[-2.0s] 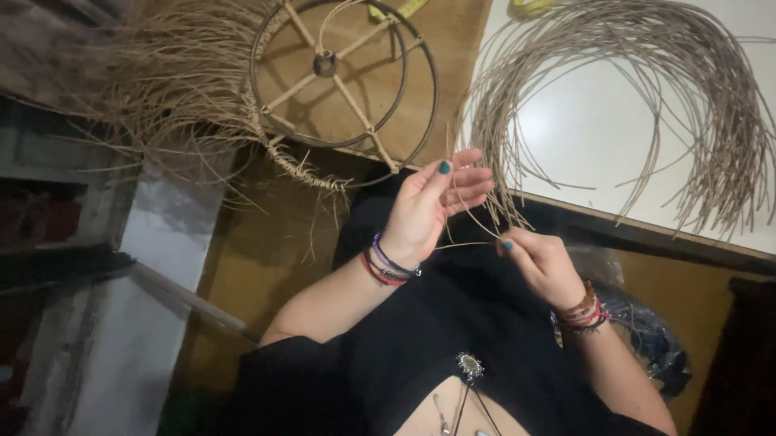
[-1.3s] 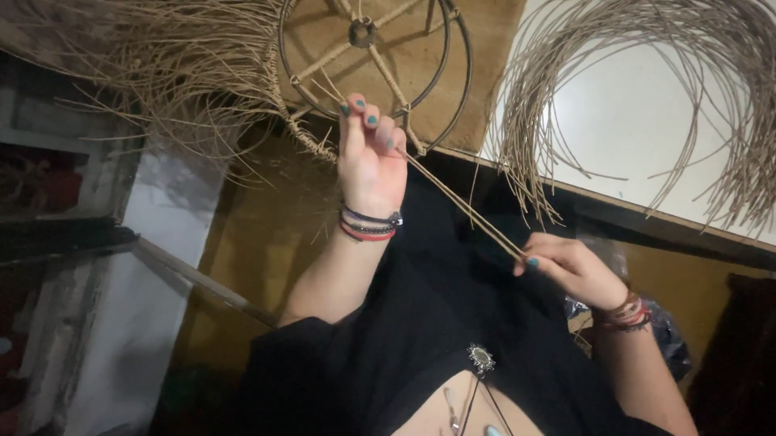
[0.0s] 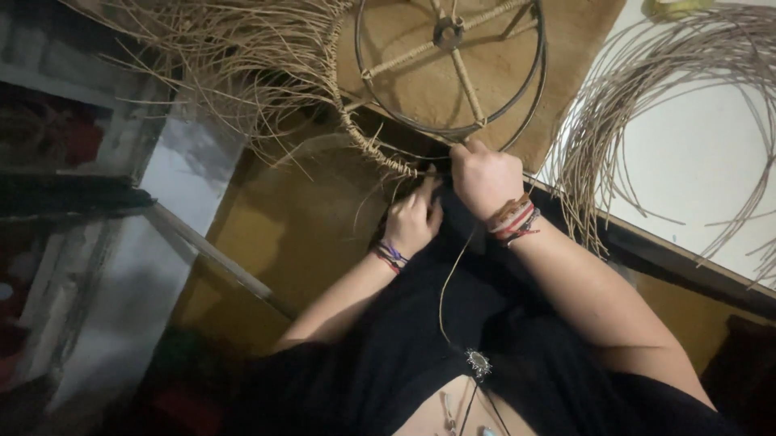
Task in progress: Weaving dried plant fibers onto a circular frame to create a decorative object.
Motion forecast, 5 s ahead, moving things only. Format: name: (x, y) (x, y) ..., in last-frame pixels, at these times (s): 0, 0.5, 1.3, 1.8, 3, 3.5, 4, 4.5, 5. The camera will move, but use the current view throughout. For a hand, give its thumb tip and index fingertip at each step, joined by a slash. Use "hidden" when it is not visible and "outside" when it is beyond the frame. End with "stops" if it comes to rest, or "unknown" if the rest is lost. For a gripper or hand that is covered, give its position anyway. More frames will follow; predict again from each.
thin tan fiber strand: (461, 252) (475, 232) (472, 197) (455, 204) (435, 196) (419, 199) (375, 185) (409, 194) hidden
left hand: (439, 201)/(435, 172) (448, 236)/(447, 242) (465, 174)/(462, 175) (455, 220)/(456, 183) (425, 207)/(433, 210) (411, 202)/(418, 213) (380, 189)/(383, 197) (513, 230)/(528, 226) (605, 74)/(599, 73)
right hand: (461, 159)/(457, 160) (473, 215)/(456, 210) (479, 196)/(470, 195) (460, 195)/(450, 198) (442, 221)/(435, 234) (432, 179)/(434, 170) (411, 176)/(441, 177) (538, 205)/(535, 186) (661, 178)/(659, 169)

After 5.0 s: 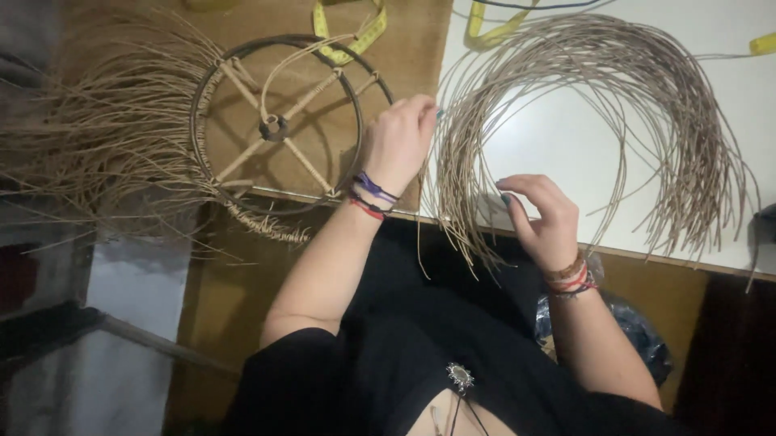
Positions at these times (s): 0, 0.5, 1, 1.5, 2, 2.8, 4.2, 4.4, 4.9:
thin tan fiber strand: (432, 133) (434, 128) (449, 109) (415, 203) (462, 252) (486, 281) (429, 299) (418, 311) (406, 292)
left hand: (437, 111)/(434, 110) (433, 97)/(437, 103) (452, 86)/(454, 81) (404, 179)/(406, 151) (392, 177)/(404, 185) (452, 205)/(472, 191) (247, 254)/(280, 268) (355, 265)/(349, 231) (350, 244)/(354, 244)
right hand: (505, 194)/(497, 188) (490, 178)/(484, 173) (466, 169)/(451, 138) (424, 251)/(423, 233) (559, 220)/(546, 231) (491, 271)/(479, 277) (455, 295)/(454, 296) (408, 264)/(387, 251) (359, 244)/(351, 199)

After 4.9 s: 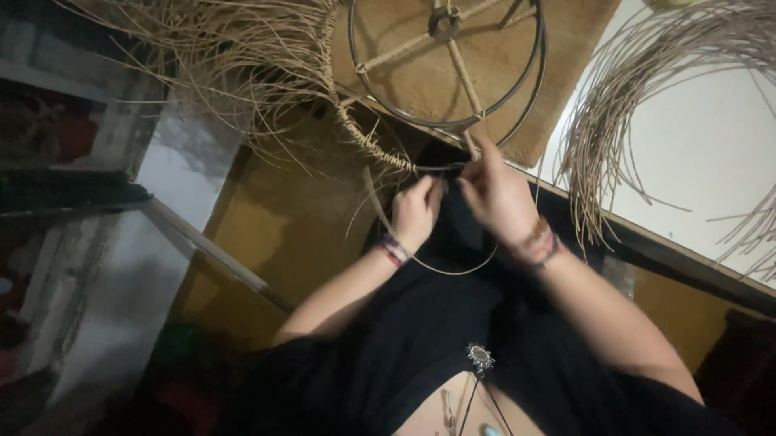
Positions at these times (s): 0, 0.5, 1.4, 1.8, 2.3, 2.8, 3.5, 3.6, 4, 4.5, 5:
thin tan fiber strand: (491, 248) (478, 192) (456, 185) (452, 178) (448, 179) (442, 208) (433, 215) (435, 217) (386, 201) (436, 193) hidden
left hand: (438, 188)/(441, 188) (465, 176)/(469, 176) (461, 213)/(472, 186) (426, 125)/(427, 134) (413, 102)/(416, 112) (436, 224)/(432, 223) (421, 165)/(436, 157) (418, 165)/(431, 157) (383, 199)/(384, 196) (576, 204)/(582, 199) (571, 147)/(597, 133)
right hand: (464, 185)/(474, 137) (478, 201)/(485, 202) (464, 195)/(453, 197) (467, 197)/(471, 209) (465, 202)/(468, 213) (443, 210)/(437, 218) (458, 164)/(459, 159) (458, 164)/(459, 159) (467, 186)/(466, 161) (658, 108)/(648, 99) (696, 55)/(686, 48)

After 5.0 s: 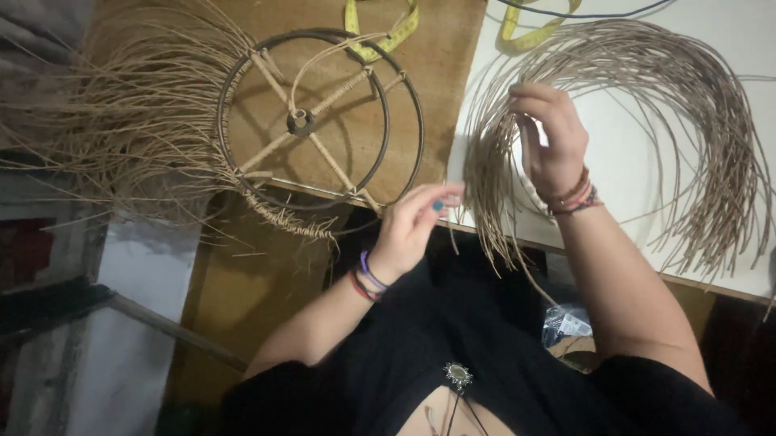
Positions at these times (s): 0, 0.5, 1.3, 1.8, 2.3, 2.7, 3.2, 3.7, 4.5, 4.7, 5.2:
thin tan fiber strand: (509, 109) (499, 279) (467, 305) (455, 297) (422, 302) (426, 297) (369, 295) (367, 266) (367, 257) (355, 264) (352, 243)
left hand: (440, 205)/(459, 188) (417, 156)/(441, 160) (443, 249)/(468, 238) (369, 231)/(390, 239) (335, 220)/(349, 218) (336, 282)/(358, 269) (365, 250)/(336, 211) (374, 293)/(375, 294) (324, 276)/(339, 261) (360, 301)/(350, 254) (310, 206)/(321, 210)
right hand: (520, 109)/(509, 106) (590, 230)/(573, 229) (477, 299)/(468, 295) (474, 291)/(458, 294) (443, 294)/(441, 301) (448, 299)/(439, 297) (350, 225)/(357, 222) (383, 279)/(365, 261) (387, 242)/(380, 246) (378, 248)/(370, 250) (378, 251)/(380, 252)

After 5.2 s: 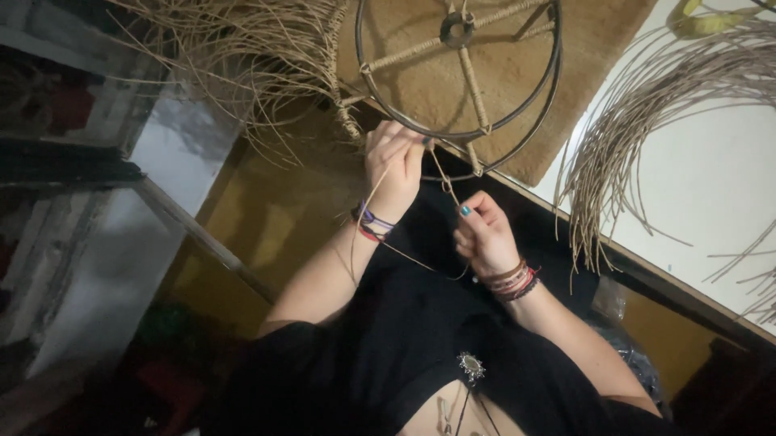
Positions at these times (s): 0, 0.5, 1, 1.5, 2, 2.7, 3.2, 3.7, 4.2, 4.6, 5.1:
thin tan fiber strand: (450, 190) (449, 192) (417, 213) (376, 202) (415, 186) hidden hidden hidden hidden hidden hidden
thin tan fiber strand: hidden hidden hidden hidden hidden (625, 101) (602, 213) (588, 297) (593, 282) (599, 274) (548, 285)
left hand: (420, 136)/(428, 144) (405, 123)/(415, 134) (404, 206)/(416, 225) (374, 207)/(391, 197) (462, 214)/(478, 211) (642, 72)/(632, 75) (578, 181)/(584, 194) (482, 121)/(505, 132) (591, 212)/(619, 201) (481, 133)/(500, 125) (448, 127)/(464, 128)
right hand: (462, 208)/(463, 210) (460, 213)/(455, 216) (449, 200)/(440, 174) (422, 181)/(451, 182) (518, 215)/(517, 195) (667, 195)/(667, 181) (660, 228)/(623, 228) (719, 317)/(689, 318) (588, 279)/(572, 276) (602, 277)/(577, 275) (541, 282)/(536, 286)

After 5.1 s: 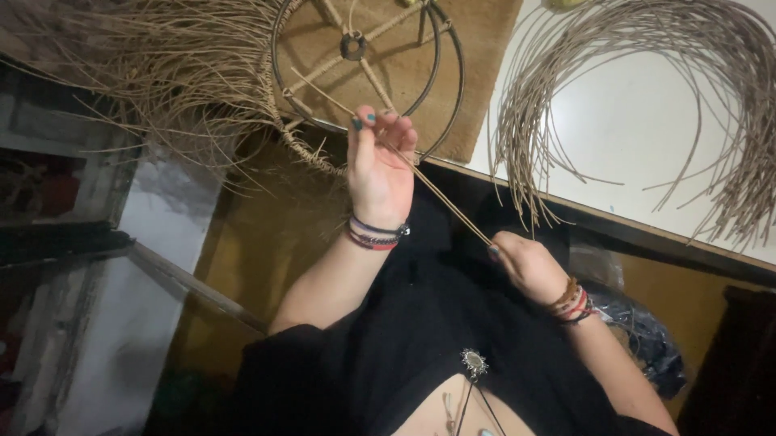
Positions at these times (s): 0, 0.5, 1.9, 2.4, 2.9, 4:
thin tan fiber strand: (489, 243) (455, 236) (411, 188) (406, 199) (394, 185) (400, 204)
left hand: (360, 123)/(370, 120) (393, 210)/(389, 177) (394, 190)/(403, 181) (357, 243)/(355, 223) (336, 143)/(349, 179) (371, 218)/(367, 233)
right hand: (493, 248)/(492, 254) (440, 189)/(426, 177) (423, 188)/(416, 195) (413, 190)/(406, 198) (407, 193)/(410, 198) (411, 212)/(392, 210)

